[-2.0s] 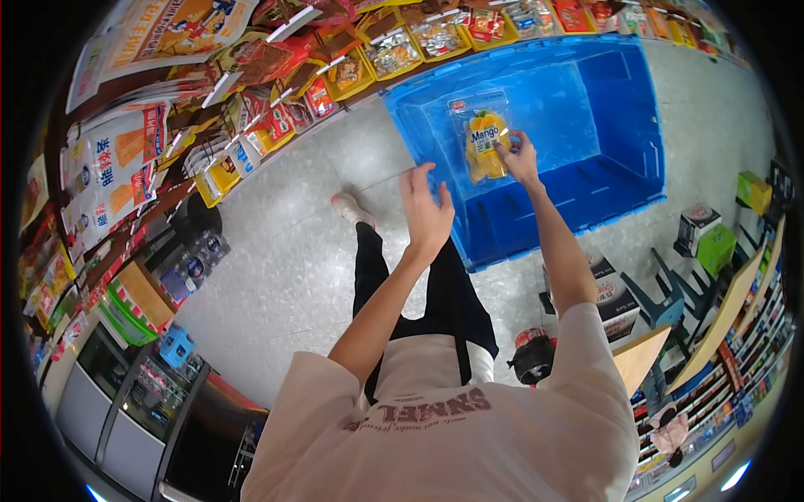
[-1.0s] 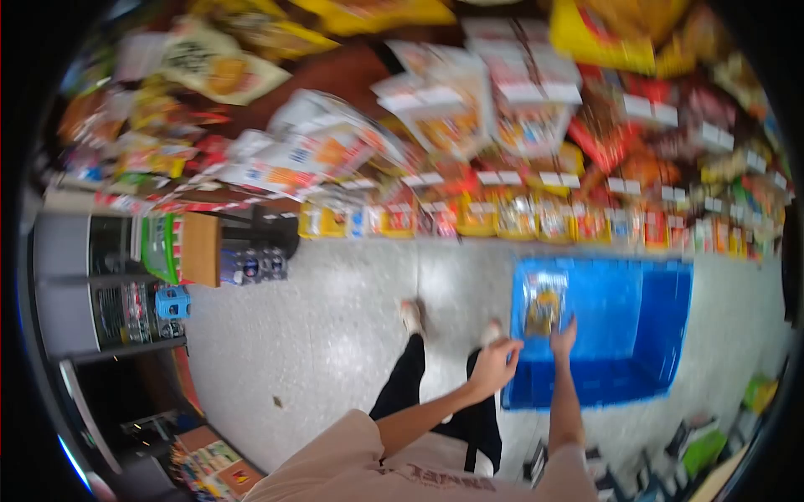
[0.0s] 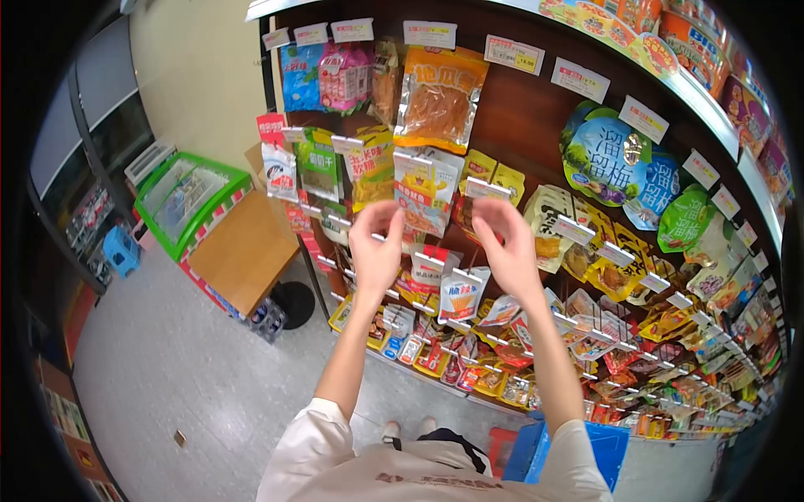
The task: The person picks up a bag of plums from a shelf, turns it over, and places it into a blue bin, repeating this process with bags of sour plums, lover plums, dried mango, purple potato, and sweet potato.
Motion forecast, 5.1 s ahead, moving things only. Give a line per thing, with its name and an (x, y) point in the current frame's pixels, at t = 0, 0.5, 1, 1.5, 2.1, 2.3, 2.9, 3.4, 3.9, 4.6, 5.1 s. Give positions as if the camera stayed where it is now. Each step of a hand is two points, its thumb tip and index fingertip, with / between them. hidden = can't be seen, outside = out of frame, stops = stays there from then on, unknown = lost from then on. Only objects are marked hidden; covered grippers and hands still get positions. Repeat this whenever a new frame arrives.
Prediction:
orange bag of sweet potato strips: (440, 100) (440, 100) (443, 98) (445, 103) (445, 104) (445, 104) (429, 107) (421, 107) (411, 103) (404, 119) (404, 150)
left hand: (400, 214)/(396, 206) (413, 129)/(390, 110) (411, 117)/(395, 106) (410, 122)/(392, 109) (420, 121)/(406, 109) (421, 120)/(411, 109) (406, 123)/(408, 107) unknown
right hand: (476, 221)/(478, 206) (459, 112)/(483, 108) (468, 104)/(476, 109) (472, 107)/(476, 109) (479, 102)/(478, 106) (479, 102)/(476, 106) (466, 106)/(463, 110) (457, 105)/(451, 109) (453, 102)/(448, 104) (446, 126)/(443, 128) (438, 172)/(445, 163)

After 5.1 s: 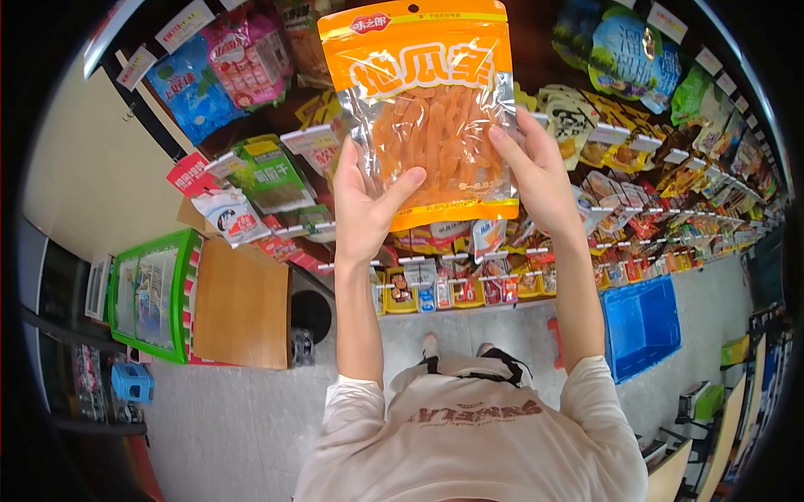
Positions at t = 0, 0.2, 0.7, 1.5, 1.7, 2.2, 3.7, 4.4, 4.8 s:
orange bag of sweet potato strips: (425, 113) (496, 167) (634, 304) (647, 333) (651, 336) (625, 333) (622, 321) (647, 321) (647, 321)
left hand: (426, 171)/(391, 122) (484, 222)/(450, 167) (608, 341)/(597, 304) (633, 357)/(629, 340) (636, 360)/(634, 346) (622, 345)/(611, 344) (625, 339)/(620, 334) (612, 312)/(611, 307) (493, 231)/(487, 224)
right hand: (494, 129)/(483, 110) (542, 186)/(533, 154) (636, 308)/(631, 291) (650, 346)/(648, 340) (657, 345)/(654, 342) (629, 338)/(628, 335) (625, 329)/(627, 324) (627, 303)/(622, 306) (562, 242)/(553, 238)

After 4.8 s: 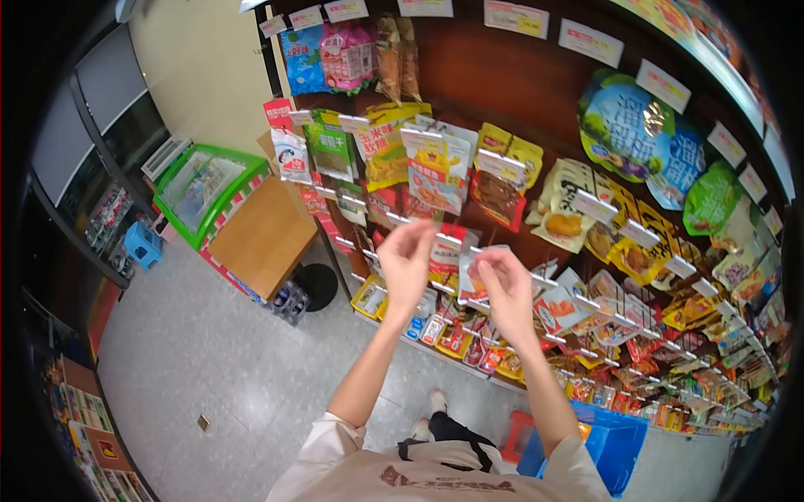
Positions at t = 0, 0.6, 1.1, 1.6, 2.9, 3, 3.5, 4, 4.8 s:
pale green bag of dried sweet potato: (391, 59) (393, 56) (402, 63) (402, 60) (397, 66) (397, 66) (392, 68) (382, 74) (369, 68)
left hand: (432, 233)/(430, 226) (370, 81)/(369, 76) (361, 76)/(362, 72) (361, 83)/(362, 79) (356, 78)/(363, 80) (354, 75)/(363, 79) (348, 69)/(360, 71) (336, 58)/(352, 57) (321, 54)/(335, 48)
right hand: (481, 264)/(477, 259) (384, 71)/(411, 59) (394, 64)/(408, 62) (397, 59)/(407, 56) (391, 53)/(398, 53) (391, 53)/(399, 54) (388, 49)/(391, 53) (383, 53)/(381, 58) (371, 51)/(369, 52)

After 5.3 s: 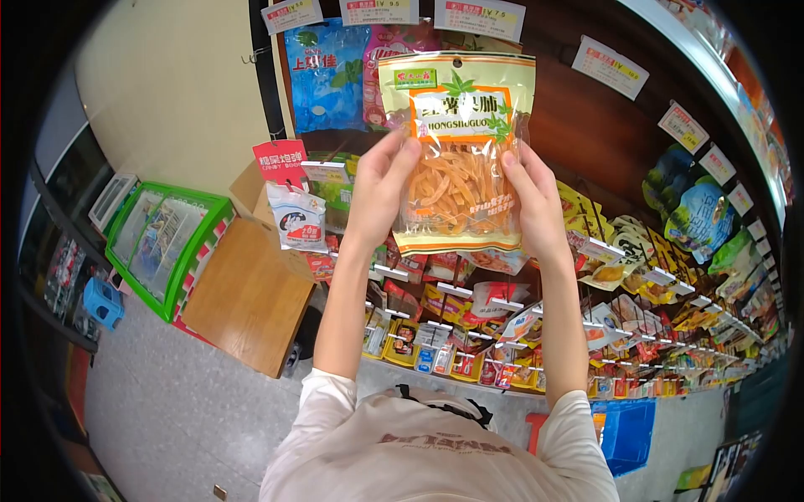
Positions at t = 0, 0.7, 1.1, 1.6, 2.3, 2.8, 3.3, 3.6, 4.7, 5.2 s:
pale green bag of dried sweet potato: (457, 153) (554, 314) (635, 473) (643, 473) (644, 441) (629, 435) (621, 427) (623, 426) (649, 463) hidden
left hand: (417, 142)/(429, 135) (498, 313)/(501, 273) (582, 443)/(583, 420) (596, 467)/(594, 452) (612, 458)/(607, 445) (607, 447)/(602, 439) (603, 439)/(597, 432) (603, 439)/(597, 433) (549, 491)/(548, 489) (537, 469)/(537, 464)
right hand: (507, 151)/(487, 139) (554, 326)/(553, 297) (604, 457)/(613, 438) (608, 468)/(611, 458) (624, 456)/(622, 453) (614, 446)/(611, 445) (609, 437)/(608, 435) (609, 439)/(610, 435) (587, 465)/(583, 460) (587, 452)/(580, 443)

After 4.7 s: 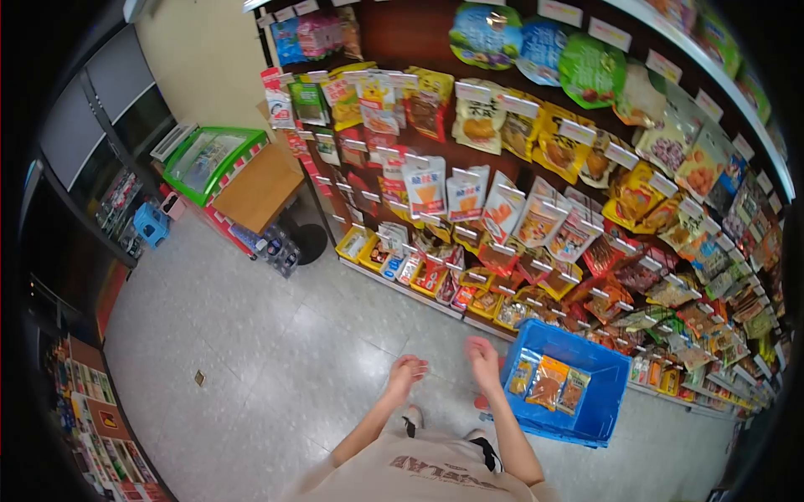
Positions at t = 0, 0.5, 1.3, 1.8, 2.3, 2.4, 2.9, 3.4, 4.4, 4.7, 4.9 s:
pale green bag of dried sweet potato: (350, 34) (350, 34) (349, 33) (355, 33) (349, 34) (349, 33) (346, 33) (345, 32) (335, 34) (332, 37) (325, 38)
left hand: (418, 361)/(418, 359) (346, 239)/(352, 240) (320, 113)/(324, 112) (313, 95)/(317, 93) (312, 91)/(316, 89) (313, 89)/(317, 88) (309, 78)/(313, 76) (307, 68)/(311, 65) (318, 44)/(325, 41) (312, 39)/(323, 36) (304, 37)/(313, 34)
right hand: (470, 347)/(468, 339) (367, 205)/(365, 197) (346, 41)/(366, 33) (348, 34)/(362, 28) (345, 30)/(356, 27) (346, 31)/(357, 29) (341, 25)/(352, 25) (340, 24)/(353, 24) (323, 25)/(337, 26) (321, 25)/(330, 28) (320, 24)/(326, 29)

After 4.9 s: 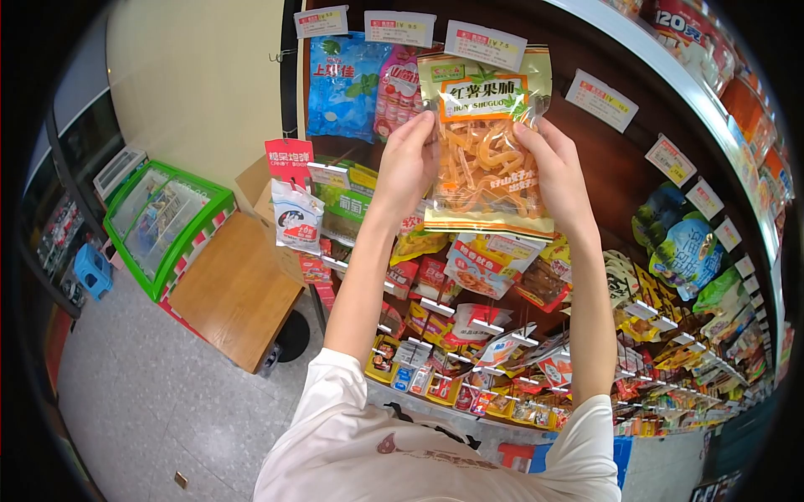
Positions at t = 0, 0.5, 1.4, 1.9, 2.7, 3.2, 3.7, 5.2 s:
pale green bag of dried sweet potato: (486, 143) (465, 144) (443, 201) (464, 267) (415, 256) (412, 237) (421, 242) (439, 254)
left hand: (429, 111)/(450, 110) (401, 109)/(425, 104) (421, 246)/(416, 196) (439, 318)/(428, 269) (389, 301)/(383, 256) (379, 281)/(369, 239) (389, 284)/(386, 241) (407, 293)/(409, 252)
right hand: (521, 123)/(505, 126) (506, 127)/(484, 123) (479, 205)/(467, 190) (524, 294)/(509, 266) (470, 283)/(461, 263) (463, 273)/(461, 252) (469, 280)/(463, 259) (487, 297)/(480, 276)

